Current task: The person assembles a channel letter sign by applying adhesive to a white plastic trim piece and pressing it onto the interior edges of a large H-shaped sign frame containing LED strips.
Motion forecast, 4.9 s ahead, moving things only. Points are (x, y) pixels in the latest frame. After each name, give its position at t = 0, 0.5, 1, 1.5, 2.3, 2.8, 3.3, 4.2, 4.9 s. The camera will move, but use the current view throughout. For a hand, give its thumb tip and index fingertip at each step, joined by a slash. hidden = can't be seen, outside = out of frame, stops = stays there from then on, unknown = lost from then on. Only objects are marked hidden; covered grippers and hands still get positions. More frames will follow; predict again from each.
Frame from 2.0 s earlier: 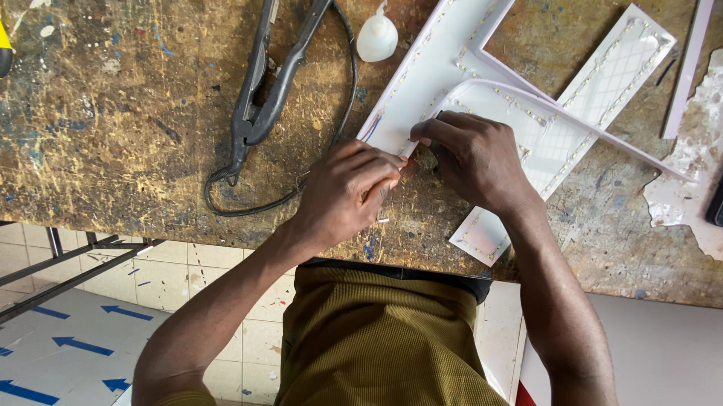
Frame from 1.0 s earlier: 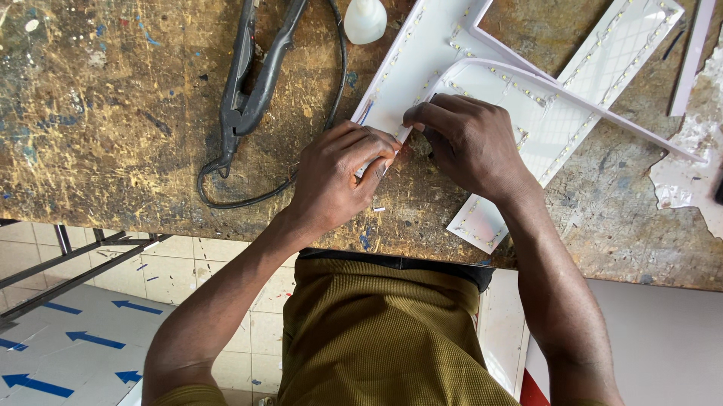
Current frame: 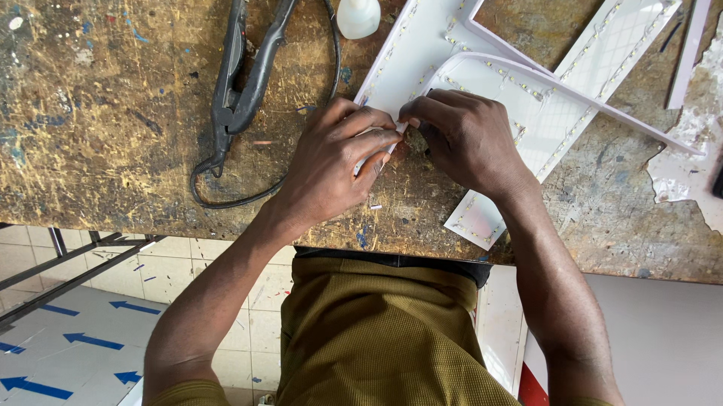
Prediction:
white H-shaped sign frame with LEDs: (491, 77) (492, 76) (476, 83) (497, 75) (474, 95) (475, 86) (450, 24) (479, 28) (499, 66)
small white glue bottle: (358, 16) (358, 16) (358, 16) (358, 16) (469, 55) (441, 47) (383, 62) (369, 33) (358, 48)
long white plastic trim strip: (551, 81) (547, 79) (547, 74) (526, 56) (579, 101) (566, 86) (488, 35) (505, 27) (541, 61)
left hand: (384, 155)/(395, 142) (383, 156)/(399, 141) (385, 156)/(397, 140) (378, 154)/(390, 138) (379, 160)/(394, 142) (382, 156)/(373, 105) (383, 149)/(339, 84) (379, 143)/(341, 91) (380, 153)/(399, 130)
right hand: (419, 116)/(407, 119) (415, 111)/(406, 116) (428, 64)/(419, 45) (346, 35)/outside (457, 67)/(480, 39) (406, 69)/(432, 24) (356, 81)/(371, 55) (347, 44)/(360, 23) (346, 51)/(340, 33)

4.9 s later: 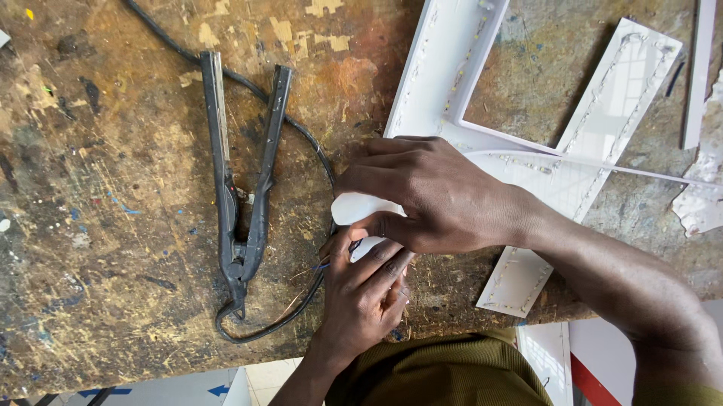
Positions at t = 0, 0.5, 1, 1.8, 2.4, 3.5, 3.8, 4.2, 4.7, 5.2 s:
white H-shaped sign frame with LEDs: (503, 164) (506, 159) (499, 179) (503, 181) (469, 190) (455, 161) (453, 159) (481, 149) (491, 152) (481, 157)
small white glue bottle: (359, 209) (359, 197) (576, 43) (563, 69) stops
long white plastic trim strip: (548, 157) (555, 158) (539, 161) (547, 163) (598, 181) (587, 187) (588, 182) (586, 199) stops
right hand: (350, 226)/(337, 196) (345, 219)/(348, 185) (547, 79)/(601, 25) (561, 92)/(629, 65) (472, 157)/(436, 163) (457, 183)/(450, 181) (448, 178)/(452, 177) (450, 183)/(447, 180) (453, 186)/(449, 186) (454, 188)/(443, 186)

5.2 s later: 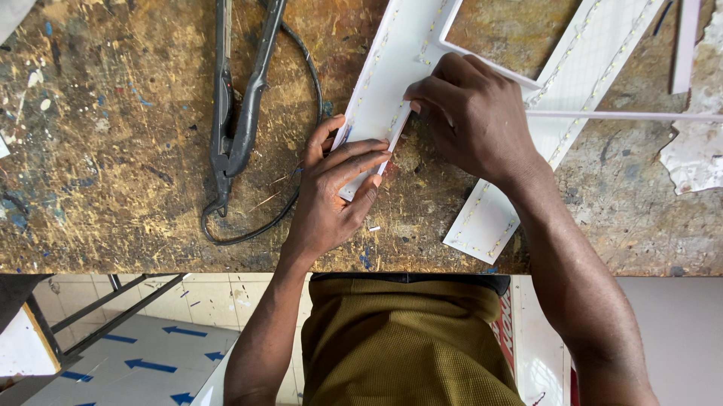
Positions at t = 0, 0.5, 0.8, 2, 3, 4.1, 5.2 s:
white H-shaped sign frame with LEDs: (446, 62) (443, 58) (451, 55) (433, 60) (451, 58) (444, 56) (474, 100)
long white plastic trim strip: (548, 114) (540, 110) (545, 107) (546, 124) (553, 123) (546, 121) (490, 121)
short white plastic trim strip: (686, 45) (686, 45) (686, 45) (686, 45) (686, 45) (686, 45) outside
left hand: (374, 178)/(389, 154) (375, 172)/(389, 147) (376, 168)/(391, 148) (371, 177)/(388, 152) (396, 132)/(398, 122) (396, 127)/(401, 119) (398, 124)/(396, 124)
right hand: (424, 100)/(413, 98) (419, 100)/(414, 99) (427, 103)/(412, 100) (424, 105)/(416, 99) (420, 104)/(418, 98) (430, 104)/(414, 97) outside

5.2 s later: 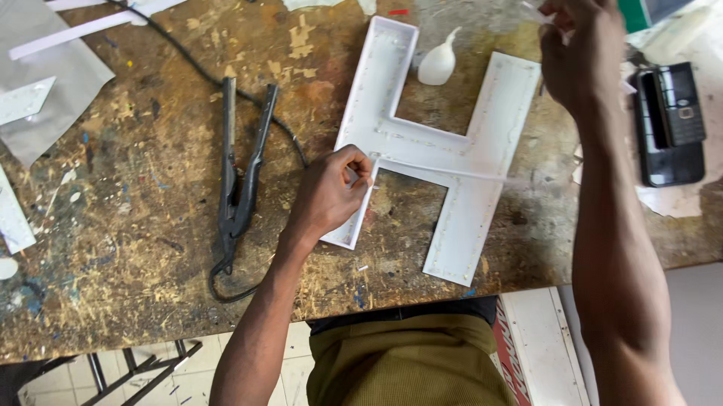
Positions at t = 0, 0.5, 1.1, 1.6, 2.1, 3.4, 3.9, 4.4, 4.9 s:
long white plastic trim strip: (435, 169) (481, 186) (474, 187) (454, 177) (461, 180) (465, 177) (473, 169) (463, 175) (460, 173)
short white plastic trim strip: (540, 17) (392, 185) (384, 175) (374, 189) (374, 223) (568, 93) hidden hidden hidden
right hand: (549, 27)/(541, 15) (399, 195)/(393, 173) (395, 190)/(387, 172) (385, 202)/(377, 189) (383, 233)/(377, 220) (580, 98)/(577, 87) unknown

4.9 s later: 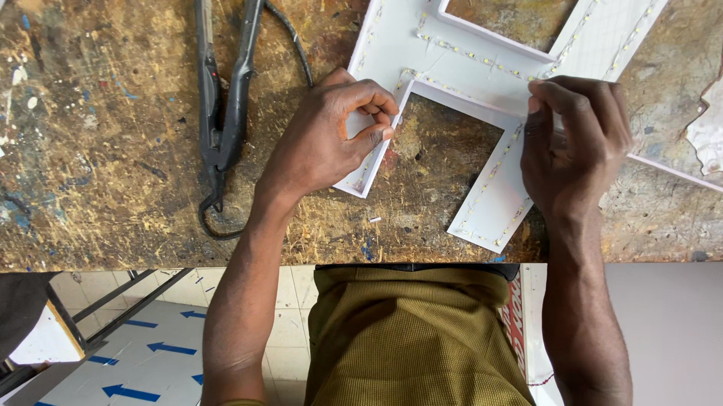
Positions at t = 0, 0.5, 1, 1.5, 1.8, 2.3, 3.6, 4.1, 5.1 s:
white H-shaped sign frame with LEDs: (474, 70) (475, 69) (476, 59) (474, 45) (481, 48) (486, 55) (484, 60) (464, 67) (474, 78)
long white plastic trim strip: (522, 115) (512, 120) (557, 130) (552, 106) (558, 99) (586, 79) (557, 118) (605, 132) (668, 130)
left hand: (388, 132)/(392, 119) (382, 128)/(393, 117) (382, 130)/(402, 97) (386, 131)/(391, 86) (388, 131)/(399, 91) (375, 129)/(380, 134) (384, 135)/(402, 115) (386, 137)/(402, 95) (388, 131)/(390, 98)
right hand: (536, 91)/(535, 89) (530, 94)/(526, 92) (451, 97)/(438, 83) (417, 77)/(410, 70) (418, 78)/(415, 76) (423, 96)/(412, 75) (406, 84)/(415, 84) (459, 60)/(474, 61) (540, 117)/(594, 77)

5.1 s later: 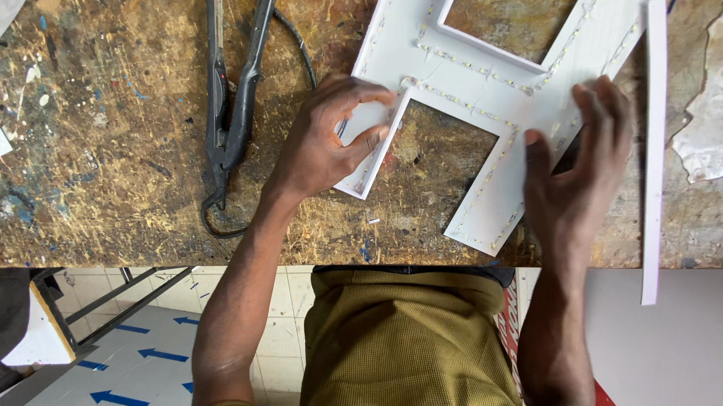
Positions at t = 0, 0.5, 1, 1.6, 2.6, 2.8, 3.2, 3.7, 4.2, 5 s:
white H-shaped sign frame with LEDs: (469, 85) (478, 58) (475, 33) (466, 29) (464, 32) (467, 35) (467, 38) (470, 37) (469, 30) (466, 30)
left hand: (387, 133)/(390, 101) (395, 148)/(389, 123) (420, 147)/(420, 113) (419, 141)/(419, 112) (418, 144)/(418, 114) (416, 143)/(416, 118) stops
right hand: (531, 123)/(580, 86) (542, 84)/(564, 25) (538, 51)/outside (520, 52)/(517, 43) (505, 67)/(500, 59) (504, 76)/(496, 71) (431, 188)/(434, 176) (423, 179)/(430, 148) (421, 179)/(426, 169) (426, 178)/(421, 154)

